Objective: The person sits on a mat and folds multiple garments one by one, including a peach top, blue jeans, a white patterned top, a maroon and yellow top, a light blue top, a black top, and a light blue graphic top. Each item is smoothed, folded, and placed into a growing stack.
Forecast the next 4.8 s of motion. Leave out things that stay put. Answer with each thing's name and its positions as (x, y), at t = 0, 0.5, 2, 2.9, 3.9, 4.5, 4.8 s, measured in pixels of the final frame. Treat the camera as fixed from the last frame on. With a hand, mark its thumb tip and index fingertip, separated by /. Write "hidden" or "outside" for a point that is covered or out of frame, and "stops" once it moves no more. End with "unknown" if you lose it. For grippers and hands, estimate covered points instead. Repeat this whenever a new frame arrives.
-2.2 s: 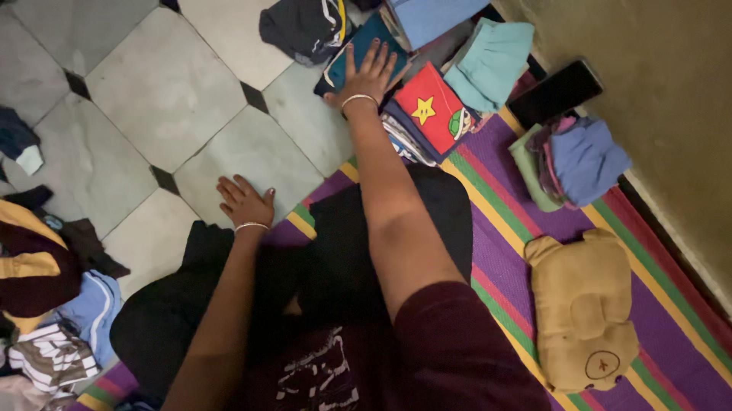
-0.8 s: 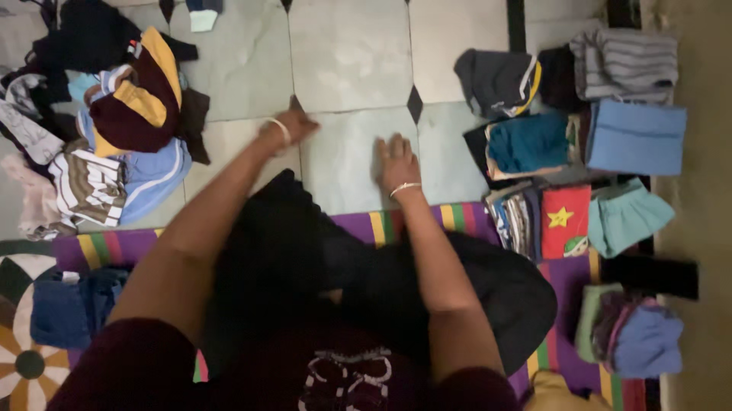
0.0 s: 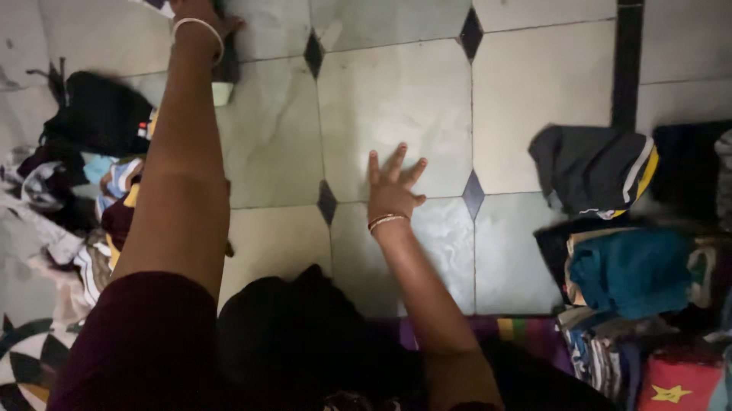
peach baby pants with dark cuffs: hidden (249, 25) (441, 246) hidden (416, 153) (377, 172) (379, 174)
blue and grey baby pants with mint cuffs: (224, 51) (184, 27) (262, 182) (173, 209) stops
white patterned baby pants: hidden hidden (304, 167) (226, 172) stops
left hand: (236, 21)/(219, 10) (253, 96)/(257, 89) (234, 163)/(221, 152) (377, 183)/(379, 179) (372, 211)/(351, 159) (300, 155)/(298, 135) (300, 152)/(294, 143)
right hand: (388, 200)/(374, 148) (371, 210)/(376, 155) (482, 243)/(482, 226) unknown

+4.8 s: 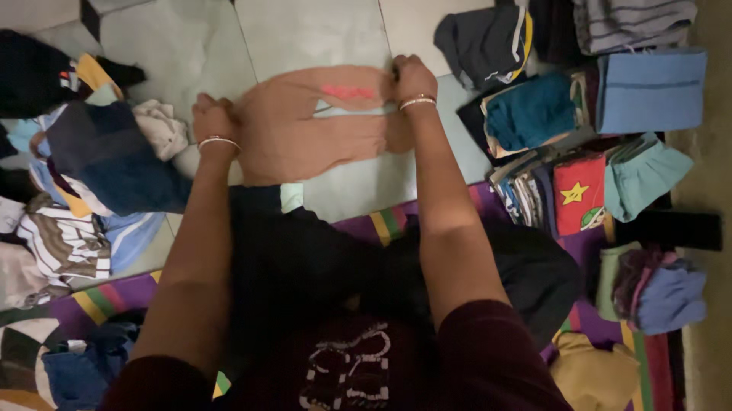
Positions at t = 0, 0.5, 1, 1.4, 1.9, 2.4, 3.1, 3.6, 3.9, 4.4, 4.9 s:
peach baby pants with dark cuffs: (315, 123) (320, 139) (328, 146) (327, 149) (327, 138) (356, 162) (332, 163) (380, 158) (379, 153) (398, 160) (558, 114)
left hand: (236, 117)/(228, 109) (225, 147)/(223, 137) (251, 149)/(223, 143) (259, 142)/(228, 145) (227, 109)/(217, 121) (263, 128)/(248, 133) (282, 148)/(271, 146) (387, 162)/(375, 141) (386, 167)/(383, 140) (378, 166)/(357, 140) (389, 183)/(368, 146)
right hand: (398, 75)/(396, 65) (418, 128)/(415, 121) (417, 123)/(426, 109) (400, 123)/(421, 112) (421, 115)/(432, 111) (451, 135)/(466, 126) (377, 161)/(376, 153) (408, 143)/(400, 152) (402, 149)/(408, 147) (411, 147)/(420, 134) (590, 75)/(604, 69)

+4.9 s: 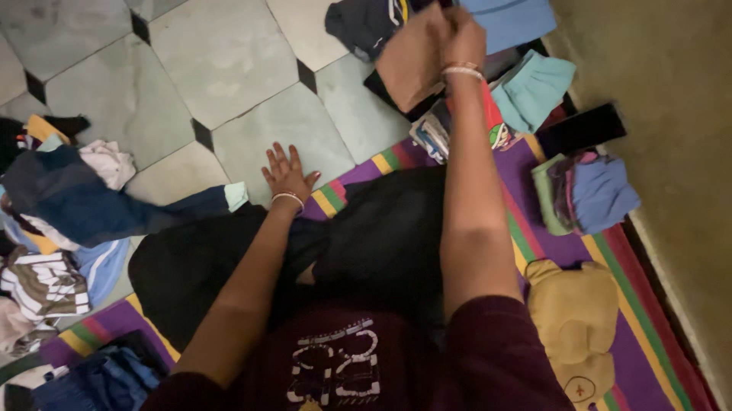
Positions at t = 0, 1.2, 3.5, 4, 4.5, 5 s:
peach baby pants with dark cuffs: (414, 59) (421, 63) (386, 63) stops
blue and grey baby pants with mint cuffs: (71, 200) (71, 200) hidden hidden hidden (233, 127)
right hand: (436, 22)/(447, 14) (372, 101)/(395, 57) (307, 144)/(302, 122) (312, 157)/(310, 135) (318, 167)/(315, 142) (309, 110)/(310, 106)

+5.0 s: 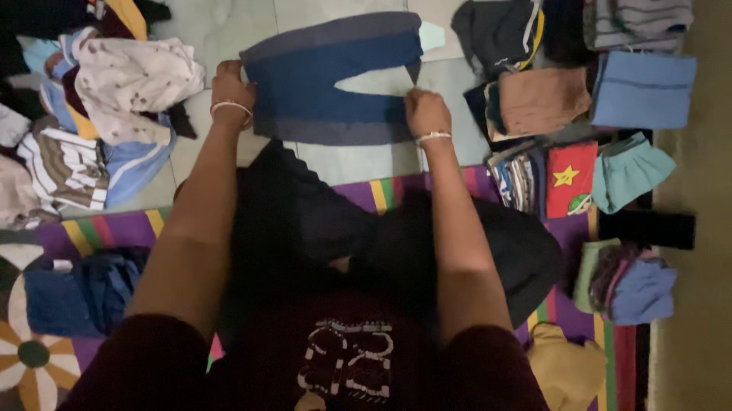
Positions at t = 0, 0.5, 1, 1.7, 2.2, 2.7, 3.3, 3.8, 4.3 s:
blue and grey baby pants with mint cuffs: (326, 82) (328, 97) (331, 97) (342, 115) (339, 120) (339, 113) (361, 120) (364, 116) (409, 117)
left hand: (253, 85)/(240, 66) (248, 83)/(234, 54) (243, 81)/(240, 76) (255, 112)/(244, 99) (272, 111)/(241, 101) (268, 82)/(240, 85) (291, 103)/(271, 102) (311, 95)/(292, 76) (427, 125)/(412, 96)
right hand: (410, 101)/(411, 96) (427, 34)/(442, 39) (440, 64)/(438, 48) (428, 120)/(444, 105) (415, 120)/(437, 116) (429, 114)/(437, 113) (444, 116)/(454, 113) (424, 136)/(430, 122) (443, 154)/(456, 139)

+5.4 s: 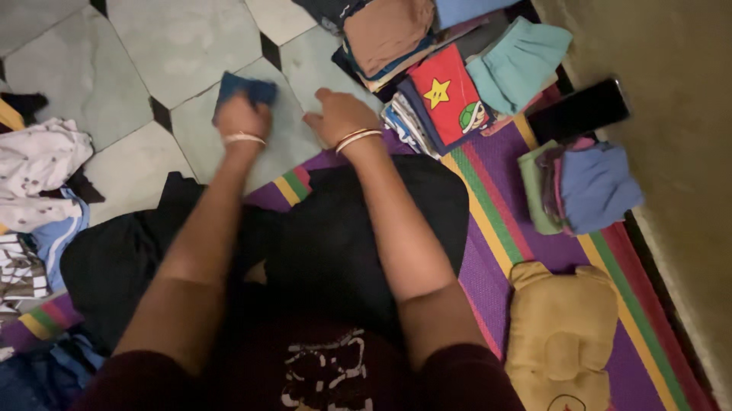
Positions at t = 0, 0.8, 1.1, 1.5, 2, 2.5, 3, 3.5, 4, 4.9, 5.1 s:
blue and grey baby pants with mint cuffs: (246, 94) (381, 27) (387, 3) (382, 22) (403, 17) outside (395, 35) stops
white patterned baby pants: (40, 169) (40, 169) (40, 169) (40, 169) (40, 169) (40, 169) (40, 169) (68, 162) (89, 160) (301, 113) (280, 34)
left hand: (259, 103)/(248, 99) (341, 41)/(355, 51) (341, 2)/outside (348, 36)/(353, 36) (397, 56)/(416, 11) (396, 60)/(403, 11) (191, 149)/(178, 140) (64, 198)/(58, 197) (27, 178)/(11, 175) (243, 132)/(234, 118) (206, 69)/(225, 74)
right hand: (304, 118)/(317, 98) (334, 115)/(336, 106) (325, 128)/(333, 125) (324, 128)/(330, 121) (377, 76)/(386, 82) (388, 38)/(425, 8) (303, 73)/(321, 36) (300, 162)/(296, 130) (285, 147)/(297, 121) (299, 52)/(307, 29) (255, 69)/(255, 28)

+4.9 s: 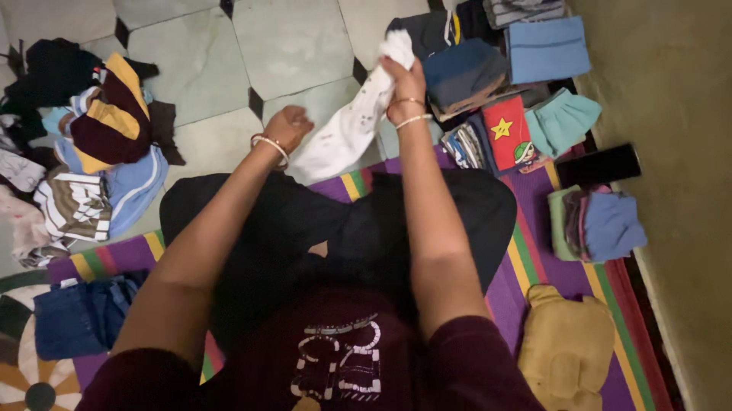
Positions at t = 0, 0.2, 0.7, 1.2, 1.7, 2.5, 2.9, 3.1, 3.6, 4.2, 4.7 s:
white patterned baby pants: (355, 120) (362, 49) (309, 92) (340, 54) (308, 107) (303, 112) (297, 126) (297, 131) (304, 134) (325, 116) (316, 121)
left hand: (314, 119)/(307, 108) (313, 57)/(322, 66) (317, 19)/(300, 17) outside (247, 103)/(233, 91) (240, 100)/(238, 94) (223, 115)/(227, 120) (239, 127)/(225, 134) (255, 121)/(225, 126) (245, 96)/(236, 111) (247, 114)/(227, 113)
right hand: (382, 63)/(391, 48) (351, 66)/(362, 34) (364, 144)/(366, 132) (362, 158)/(367, 142) (374, 121)/(385, 116) (367, 65)/(364, 57) (363, 132)/(359, 123) (361, 140)/(359, 133) (363, 136)/(384, 134) (293, 110)/(296, 95) (269, 119)/(296, 98)

